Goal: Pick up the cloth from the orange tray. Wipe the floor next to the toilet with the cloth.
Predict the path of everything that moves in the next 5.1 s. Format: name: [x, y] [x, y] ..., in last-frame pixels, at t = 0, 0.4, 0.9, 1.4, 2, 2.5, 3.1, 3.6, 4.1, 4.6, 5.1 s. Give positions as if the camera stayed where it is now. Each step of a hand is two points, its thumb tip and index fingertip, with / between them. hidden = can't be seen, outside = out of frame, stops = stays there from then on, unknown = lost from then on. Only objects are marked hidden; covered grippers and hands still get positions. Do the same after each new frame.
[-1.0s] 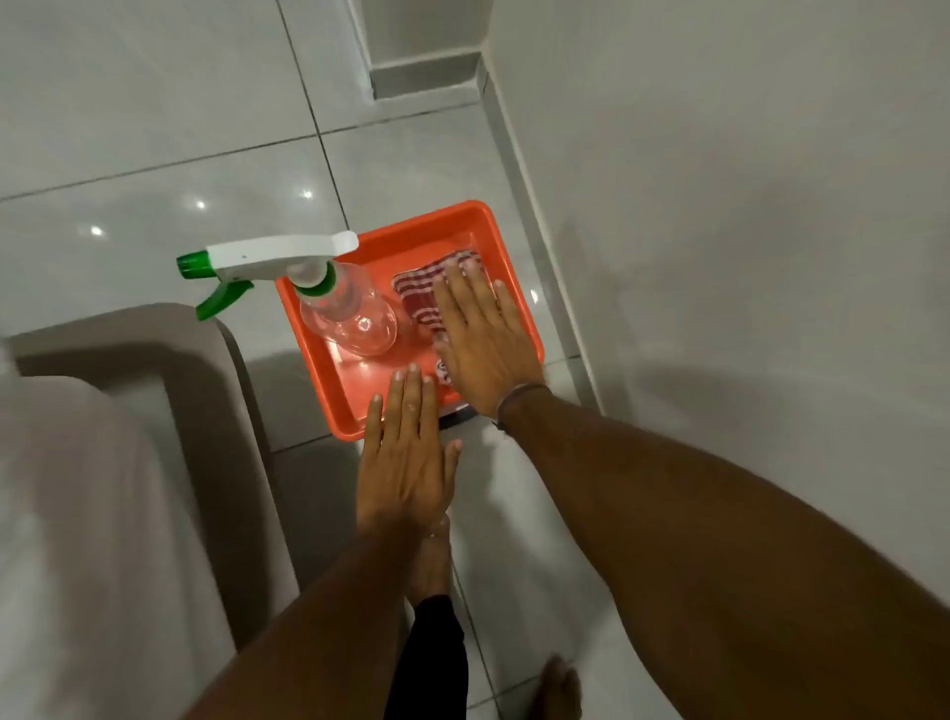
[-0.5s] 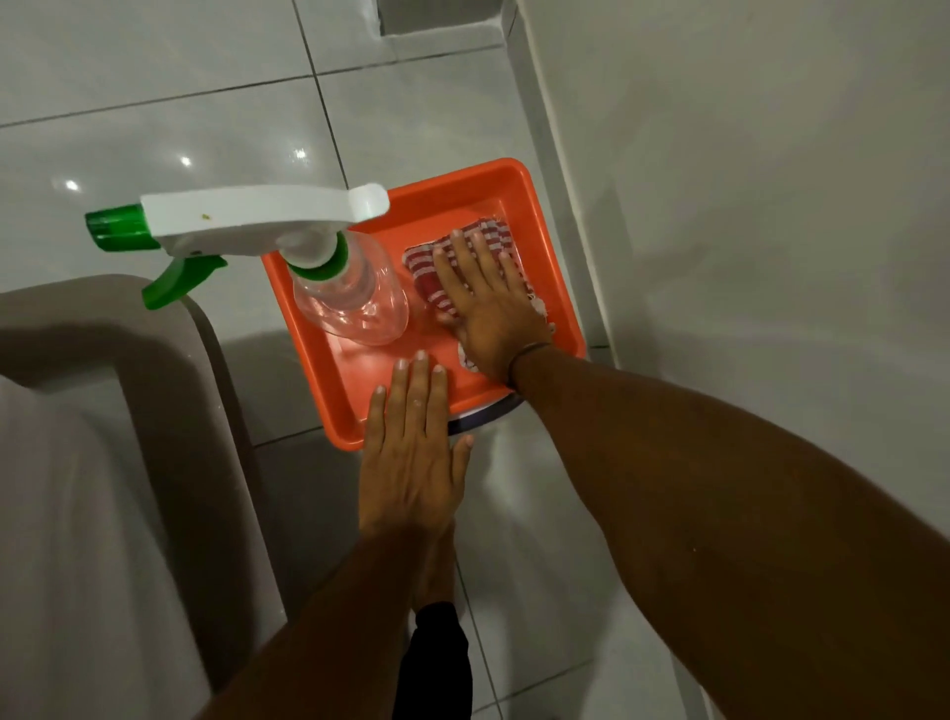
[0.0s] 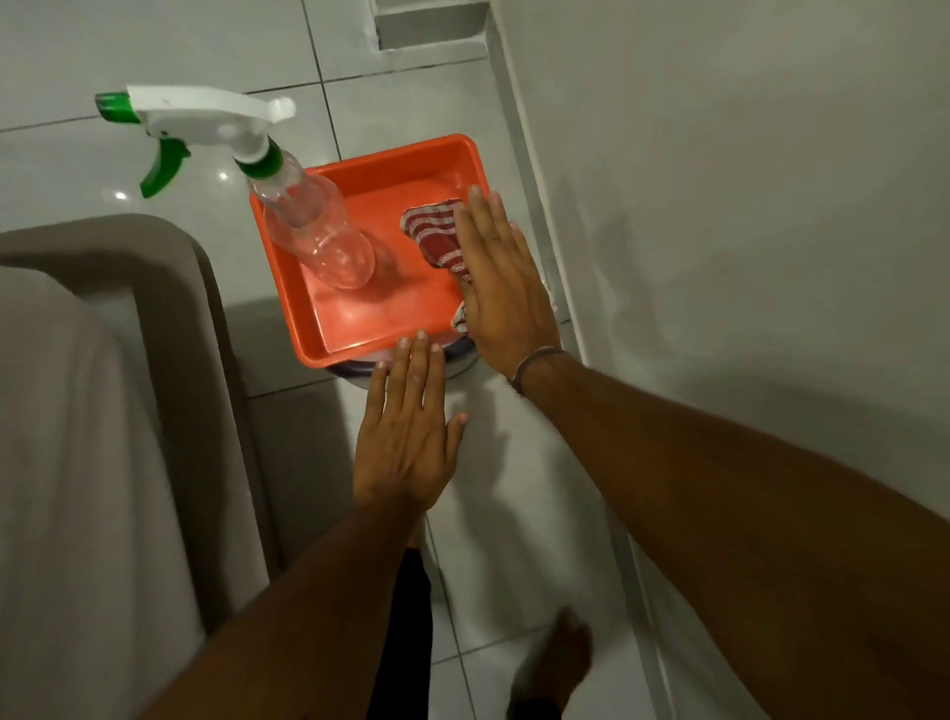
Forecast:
red and white checked cloth: [453, 252] [525, 452] [529, 451] [527, 454] [557, 417] [567, 458] [583, 516] [595, 560] [573, 476] [599, 577] [574, 483]
left hand: [457, 407]/[426, 346] [530, 528]/[492, 473] [510, 510]/[485, 471] [499, 500]/[481, 465] stops
right hand: [459, 274]/[470, 205] [519, 486]/[542, 421] [523, 470]/[538, 431] [511, 471]/[518, 439] [545, 429]/[557, 399] [555, 470]/[568, 442] [570, 528]/[584, 500] [580, 569]/[593, 541] [558, 488]/[574, 460] [584, 591]/[598, 561] [563, 498]/[576, 471]

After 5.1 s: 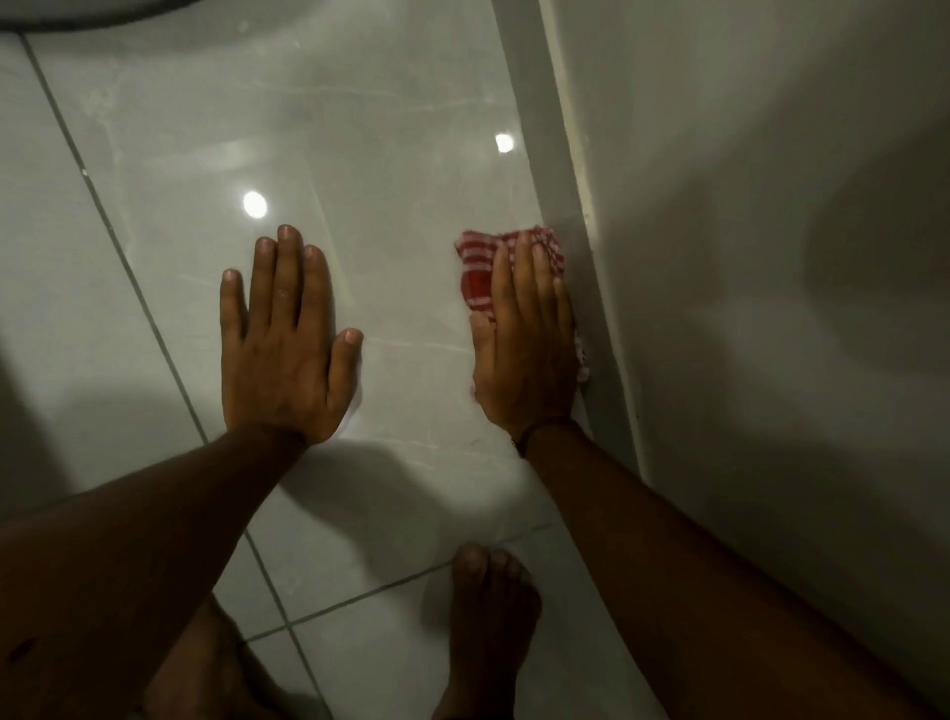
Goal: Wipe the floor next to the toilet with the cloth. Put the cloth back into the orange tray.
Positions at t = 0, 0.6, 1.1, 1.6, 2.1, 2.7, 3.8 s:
red and white checked cloth: [512, 285] [527, 364] [539, 403] [486, 184] [550, 437] hidden hidden
right hand: [488, 317]/[517, 263] [495, 365]/[520, 316] [514, 424]/[537, 372] [456, 217]/[487, 154] [553, 447]/[555, 399] unknown

